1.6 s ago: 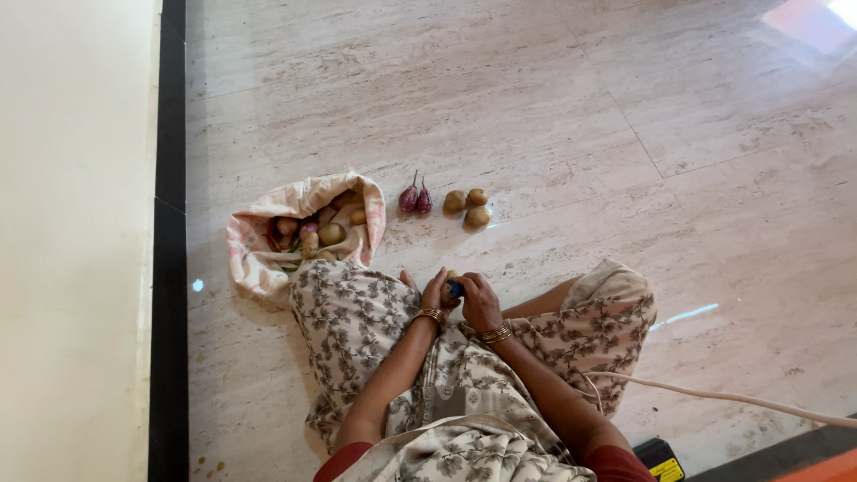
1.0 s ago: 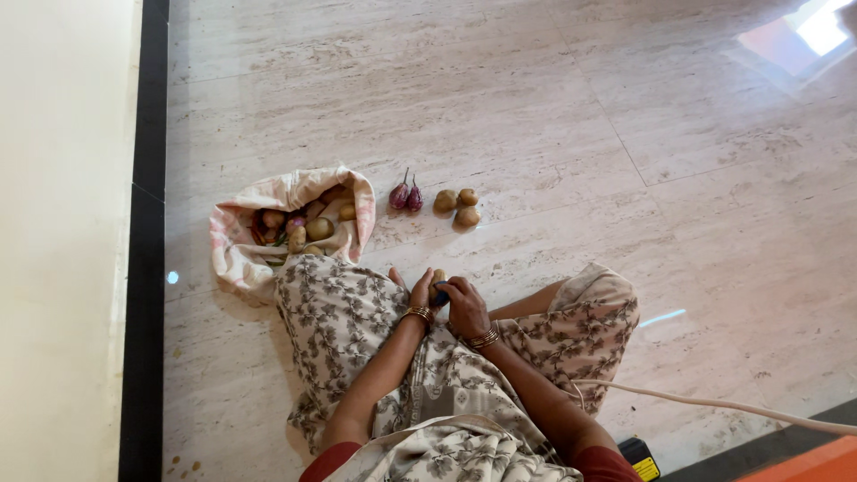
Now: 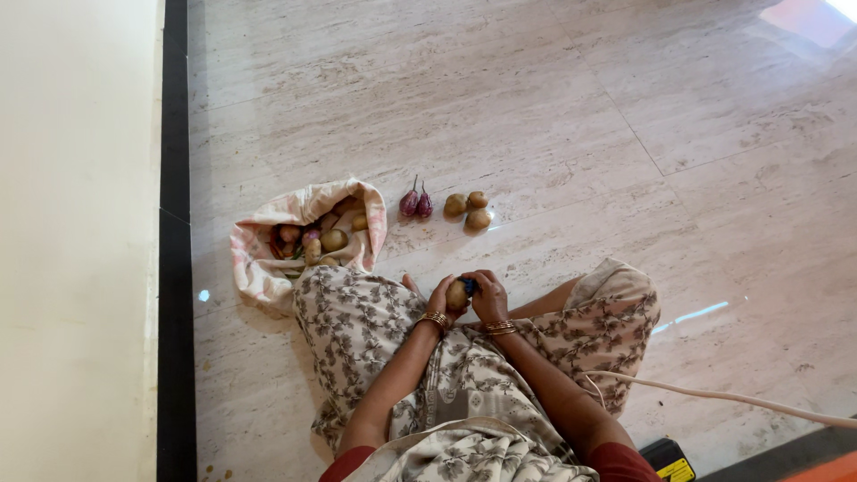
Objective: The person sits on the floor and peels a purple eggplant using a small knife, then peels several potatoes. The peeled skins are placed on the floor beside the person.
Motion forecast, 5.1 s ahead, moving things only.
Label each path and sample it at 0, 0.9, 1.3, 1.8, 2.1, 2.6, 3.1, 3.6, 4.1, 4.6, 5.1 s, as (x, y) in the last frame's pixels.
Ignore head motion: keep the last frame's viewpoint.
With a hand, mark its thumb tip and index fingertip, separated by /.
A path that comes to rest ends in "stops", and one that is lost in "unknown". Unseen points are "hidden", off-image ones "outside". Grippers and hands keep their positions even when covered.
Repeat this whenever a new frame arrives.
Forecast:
small blue peeler: (469, 285) (458, 289) (463, 288) (452, 300) (454, 307) (464, 294) (461, 298) (462, 297) (469, 285) (475, 282) (483, 280)
left hand: (451, 271)/(462, 278) (443, 263)/(455, 271) (444, 266)/(455, 272) (446, 265)/(459, 274) (435, 263)/(452, 269) (448, 265)/(460, 269) (449, 264)/(462, 267) (450, 267)/(463, 269) (455, 267)/(467, 271) (461, 272)/(471, 279) (469, 277)/(479, 286)
right hand: (477, 287)/(465, 275) (469, 290)/(458, 278) (471, 288)/(461, 275) (464, 299)/(454, 286) (462, 308)/(451, 303) (474, 295)/(463, 284) (472, 298)/(461, 287) (473, 297)/(461, 284) (478, 283)/(471, 275) (483, 284)/(472, 275) (489, 280)/(478, 277)

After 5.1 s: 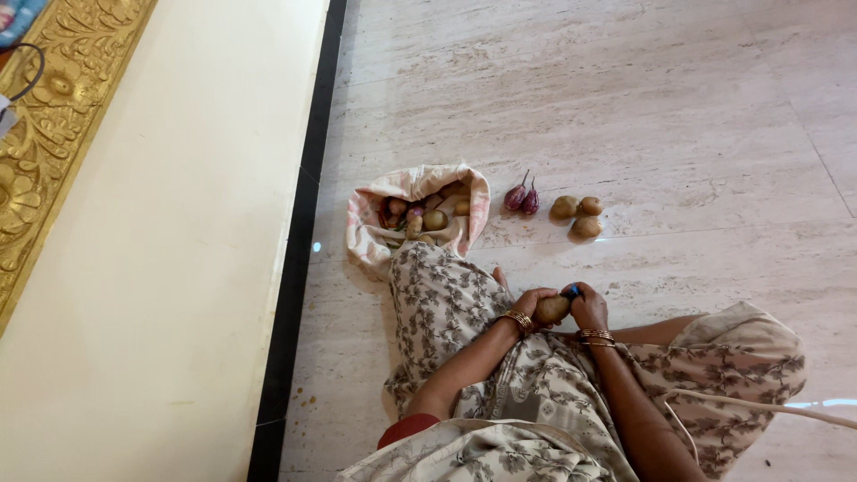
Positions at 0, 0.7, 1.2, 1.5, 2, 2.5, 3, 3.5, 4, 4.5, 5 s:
brown potato: (550, 309) (549, 302) (548, 295) (546, 303) (546, 299) (544, 301) (544, 296) (542, 296) (543, 293) (543, 299) (541, 300)
small blue peeler: (570, 292) (560, 300) (551, 304) (558, 299) (560, 297) (553, 297) (548, 300) (541, 302) (541, 302) (557, 292) (556, 293)
left hand: (556, 285)/(565, 297) (550, 274)/(560, 279) (547, 270)/(557, 277) (547, 274)/(560, 281) (545, 274)/(558, 280) stops
right hand: (578, 293)/(566, 288) (570, 302)/(561, 288) (560, 305)/(555, 293) (566, 302)/(561, 288) (566, 299)/(562, 286) (560, 301)/(557, 287) (556, 303)/(552, 289) (551, 305)/(548, 290) (550, 303)/(547, 289) (562, 296)/(559, 281) (562, 295)/(559, 281)

